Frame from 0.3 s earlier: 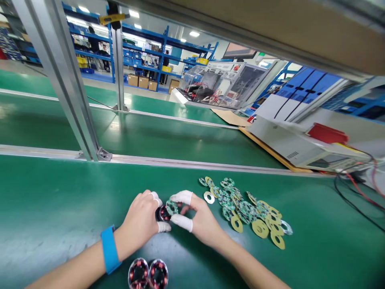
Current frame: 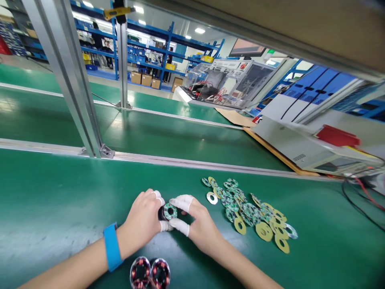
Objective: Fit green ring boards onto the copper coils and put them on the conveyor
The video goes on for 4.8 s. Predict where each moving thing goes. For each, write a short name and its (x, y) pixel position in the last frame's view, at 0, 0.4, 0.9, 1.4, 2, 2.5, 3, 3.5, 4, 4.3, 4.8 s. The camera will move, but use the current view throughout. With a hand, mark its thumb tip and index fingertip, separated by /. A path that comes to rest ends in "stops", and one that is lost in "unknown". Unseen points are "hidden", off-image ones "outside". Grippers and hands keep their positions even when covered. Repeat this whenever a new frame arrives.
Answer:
right hand: (169, 219)/(167, 204) (170, 219)/(167, 204) (168, 222)/(167, 205) (168, 224)/(167, 204) (167, 224)/(167, 205) (167, 226)/(166, 204) (166, 223)/(165, 203) (168, 225)/(168, 203) (168, 223)/(168, 204) (167, 219)/(168, 204) (167, 221)/(164, 211)

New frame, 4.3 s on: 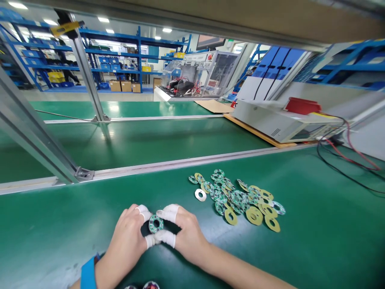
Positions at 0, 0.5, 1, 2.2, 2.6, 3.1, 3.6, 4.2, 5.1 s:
copper coil stator: (155, 226) (149, 231) (142, 237) (139, 235) (141, 243) (148, 236) (120, 249) (94, 167) (9, 185)
green ring circuit board: (156, 224) (149, 230) (134, 243) (131, 238) (140, 240) (147, 232) (119, 248) (93, 165) (7, 181)
copper coil stator: (151, 286) (151, 286) (151, 286) (151, 286) (151, 286) (151, 286) (151, 286) (154, 275) (155, 220)
left hand: (158, 228)/(151, 228) (157, 227)/(150, 228) (160, 226)/(151, 223) (159, 229)/(152, 225) (156, 233)/(161, 237) (155, 243)/(161, 243) (159, 245)/(159, 211) (119, 155)/(115, 152) (155, 228)/(162, 214)
right hand: (153, 233)/(154, 215) (155, 235)/(150, 225) (153, 240)/(147, 219) (157, 233)/(153, 221) (159, 237)/(154, 218) (165, 230)/(156, 214) (180, 237)/(179, 248) (157, 288)/(144, 273) (158, 257)/(156, 255)

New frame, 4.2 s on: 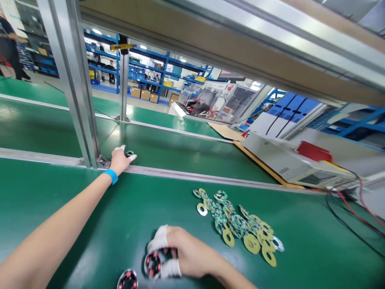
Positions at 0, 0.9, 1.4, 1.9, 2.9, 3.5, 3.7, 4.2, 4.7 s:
copper coil stator: (129, 155) (82, 150) stops
green ring circuit board: (129, 153) (82, 147) stops
copper coil stator: (153, 263) (160, 217) (160, 218) (161, 218) (162, 218) (163, 220) (164, 221) (163, 221) (164, 224)
green ring circuit board: (197, 193) (197, 193) (197, 193) (197, 193) (197, 193) (197, 193) (197, 193) (196, 191) (173, 206)
left hand: (137, 153)/(133, 149) (158, 225)/(167, 215) (159, 223)/(168, 203) (157, 224)/(168, 202) (150, 212)/(160, 198) (158, 210)/(156, 218) (158, 211)/(158, 219) (169, 229)/(163, 211) (168, 214)/(165, 207)
right hand: (155, 275)/(145, 259) (158, 249)/(155, 249) (176, 217)/(174, 222) (166, 229)/(168, 237) (173, 208)/(171, 214) (166, 210)/(166, 219) (166, 213)/(166, 223) (203, 198)/(190, 189) (174, 200)/(173, 203)

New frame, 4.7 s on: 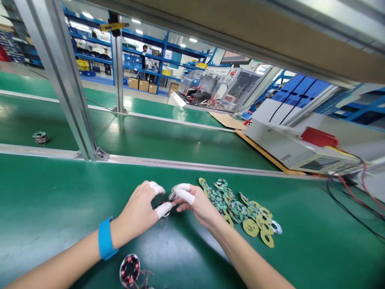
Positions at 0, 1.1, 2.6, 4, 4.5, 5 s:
green ring circuit board: (173, 195) (165, 205) (165, 203) (164, 207) (167, 207) (170, 207)
left hand: (167, 203)/(165, 196) (166, 221)/(157, 210) (165, 220)/(157, 210) (166, 218)/(161, 210) unknown
right hand: (173, 189)/(172, 193) (166, 215)/(164, 203) (166, 218)/(161, 200) (166, 211)/(163, 203) unknown

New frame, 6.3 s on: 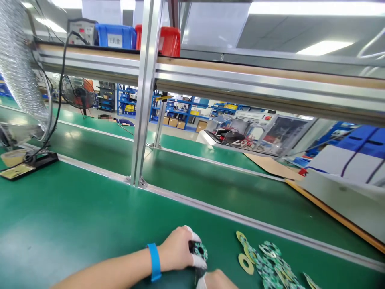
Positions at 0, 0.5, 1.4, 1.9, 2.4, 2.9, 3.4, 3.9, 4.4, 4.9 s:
copper coil stator: (199, 253) (166, 181) (116, 163) stops
green ring circuit board: (200, 250) (166, 179) (114, 160) stops
copper coil stator: hidden hidden (186, 246) (187, 247) (187, 251) (188, 251) (190, 256) (191, 257) (190, 256) (185, 250)
green ring circuit board: (245, 263) (245, 263) (245, 263) (245, 263) (245, 263) (245, 263) (245, 263) (245, 263) (245, 263) (238, 255)
left hand: (207, 270)/(201, 252) (170, 177)/(167, 173) (185, 261)/(193, 243) (187, 258)/(189, 253) (178, 240)/(184, 238) (191, 254)/(183, 246) (186, 249)/(185, 250) (184, 247)/(184, 254) (196, 269)/(193, 242) (190, 243)/(186, 231)

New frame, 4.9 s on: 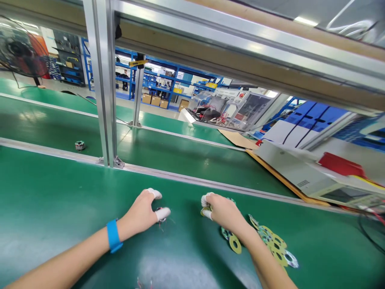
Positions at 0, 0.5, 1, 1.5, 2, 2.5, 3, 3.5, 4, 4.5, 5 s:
green ring circuit board: (206, 211) (172, 205) (171, 209) (167, 210) (162, 212) (163, 212) (165, 212) (164, 213) (165, 214) stops
left hand: (166, 210)/(163, 201) (169, 203)/(164, 214) (168, 206)/(165, 218) (165, 226)/(156, 214) (165, 225)/(156, 215) (166, 224)/(156, 215) (171, 226)/(158, 215) (168, 225)/(158, 217) (165, 223)/(158, 219) stops
right hand: (207, 209)/(204, 210) (180, 208)/(178, 206) (173, 215)/(171, 203) (170, 217)/(164, 205) (168, 219)/(163, 208) (167, 218)/(163, 208) (163, 216)/(161, 211) (164, 217)/(162, 215) (163, 218)/(161, 214) (161, 218)/(163, 219) (162, 222)/(163, 219)

